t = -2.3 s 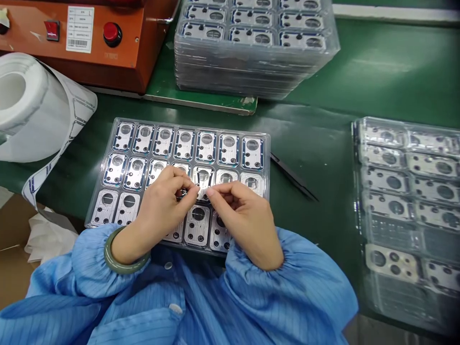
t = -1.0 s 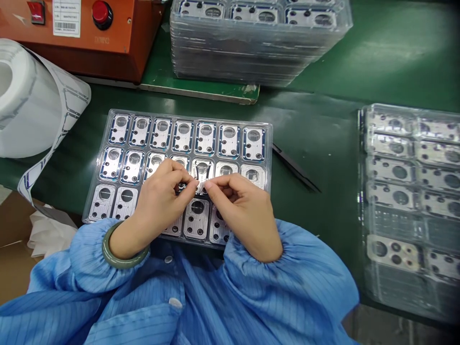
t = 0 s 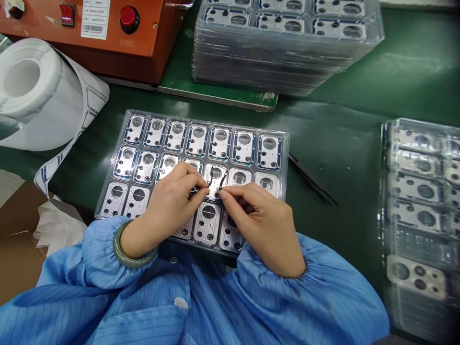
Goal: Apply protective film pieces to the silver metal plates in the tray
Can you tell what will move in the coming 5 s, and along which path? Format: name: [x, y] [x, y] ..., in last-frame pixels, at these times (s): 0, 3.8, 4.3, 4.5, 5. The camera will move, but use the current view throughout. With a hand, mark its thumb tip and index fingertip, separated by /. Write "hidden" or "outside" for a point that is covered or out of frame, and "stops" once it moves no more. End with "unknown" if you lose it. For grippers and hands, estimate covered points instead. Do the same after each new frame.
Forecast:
black U-shaped film piece: [215, 184] hidden hidden hidden [212, 199]
silver metal plate: [215, 181] hidden hidden hidden [212, 198]

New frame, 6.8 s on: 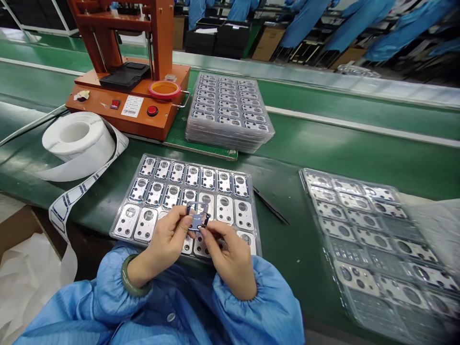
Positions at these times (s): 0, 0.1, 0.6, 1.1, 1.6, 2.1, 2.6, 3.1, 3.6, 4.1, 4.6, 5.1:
black U-shaped film piece: [198, 219] [197, 219] [192, 221] [191, 224] [193, 230] [191, 233] [188, 231] [193, 235] [197, 246] [198, 250] [198, 235] [189, 236]
silver metal plate: [198, 218] [197, 217] [191, 220] [190, 223] [191, 229] [190, 231] [187, 230] [192, 234] [195, 245] [196, 249] [195, 238] [187, 237]
left hand: [190, 217]/[193, 216] [190, 216]/[193, 217] [184, 214]/[192, 211] [180, 213]/[187, 205] [181, 217]/[189, 213] [181, 215]/[188, 216] [176, 211]/[184, 213] [184, 215]/[190, 224] [194, 225]/[194, 239] [195, 226]/[192, 241] [192, 221]/[196, 224] [191, 226]/[190, 232]
right hand: [205, 230]/[203, 227] [205, 231]/[202, 228] [201, 233]/[198, 231] [200, 234]/[197, 232] [199, 236]/[197, 238] [202, 242]/[196, 239] [199, 235]/[197, 239] [200, 230]/[196, 234] [203, 226]/[203, 237] [199, 224]/[202, 237] [196, 229]/[197, 233] [191, 234]/[190, 237]

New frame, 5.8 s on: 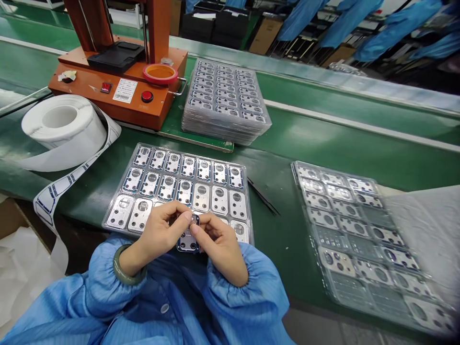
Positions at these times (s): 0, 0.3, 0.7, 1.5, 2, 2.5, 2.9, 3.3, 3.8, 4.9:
black U-shaped film piece: [188, 237] [186, 224] [189, 220] [187, 214] [192, 209] stops
silver metal plate: [188, 236] [184, 224] [189, 218] [186, 212] [192, 208] stops
left hand: [189, 213]/[190, 220] [184, 205]/[184, 212] [181, 204]/[187, 212] [175, 201]/[180, 206] [180, 206]/[187, 210] [184, 213]/[188, 209] [185, 213]/[185, 213] [183, 212]/[183, 213] [183, 212]/[181, 214] [181, 216]/[179, 217]
right hand: [189, 224]/[190, 229] [185, 229]/[188, 232] [195, 219]/[192, 226] [190, 230]/[186, 217] [198, 218]/[195, 211] [198, 218]/[196, 211] [198, 218]/[196, 211] [198, 218]/[197, 211] [195, 220]/[194, 213] [194, 222]/[191, 215]

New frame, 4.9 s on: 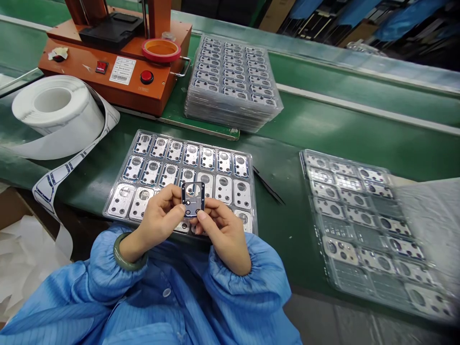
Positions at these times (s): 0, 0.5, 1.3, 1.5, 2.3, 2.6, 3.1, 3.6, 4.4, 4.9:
black U-shaped film piece: [193, 200] [194, 201] [193, 201] [193, 202] [193, 201] [194, 200] [195, 196] [211, 188] [203, 182] [203, 182]
silver metal plate: [193, 199] [194, 200] [194, 200] [193, 200] [193, 200] [194, 199] [195, 195] [211, 187] [203, 182] [203, 182]
white backing strip of film roll: [49, 182] [49, 182] [49, 182] [49, 182] [49, 182] [49, 182] [49, 182] [49, 182] [49, 182] [58, 181]
left hand: [184, 205]/[182, 206] [184, 204]/[182, 206] [185, 206]/[185, 206] [184, 207]/[188, 203] [185, 205]/[187, 205] [187, 208]/[188, 203] [188, 204]/[186, 198] [190, 198]/[190, 183] [92, 216]/[83, 208] unknown
right hand: [198, 211]/[195, 204] [197, 211]/[195, 203] [199, 211]/[195, 204] [198, 211]/[194, 204] [198, 211]/[196, 205] [199, 210]/[196, 204] [200, 212]/[196, 199] [216, 198]/[218, 188] [208, 189]/[212, 187] unknown

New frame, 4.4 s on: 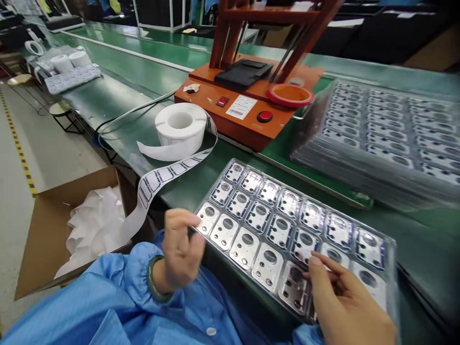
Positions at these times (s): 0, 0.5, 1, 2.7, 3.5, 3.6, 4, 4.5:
black U-shaped film piece: hidden hidden hidden hidden [227, 307] [235, 316] outside outside

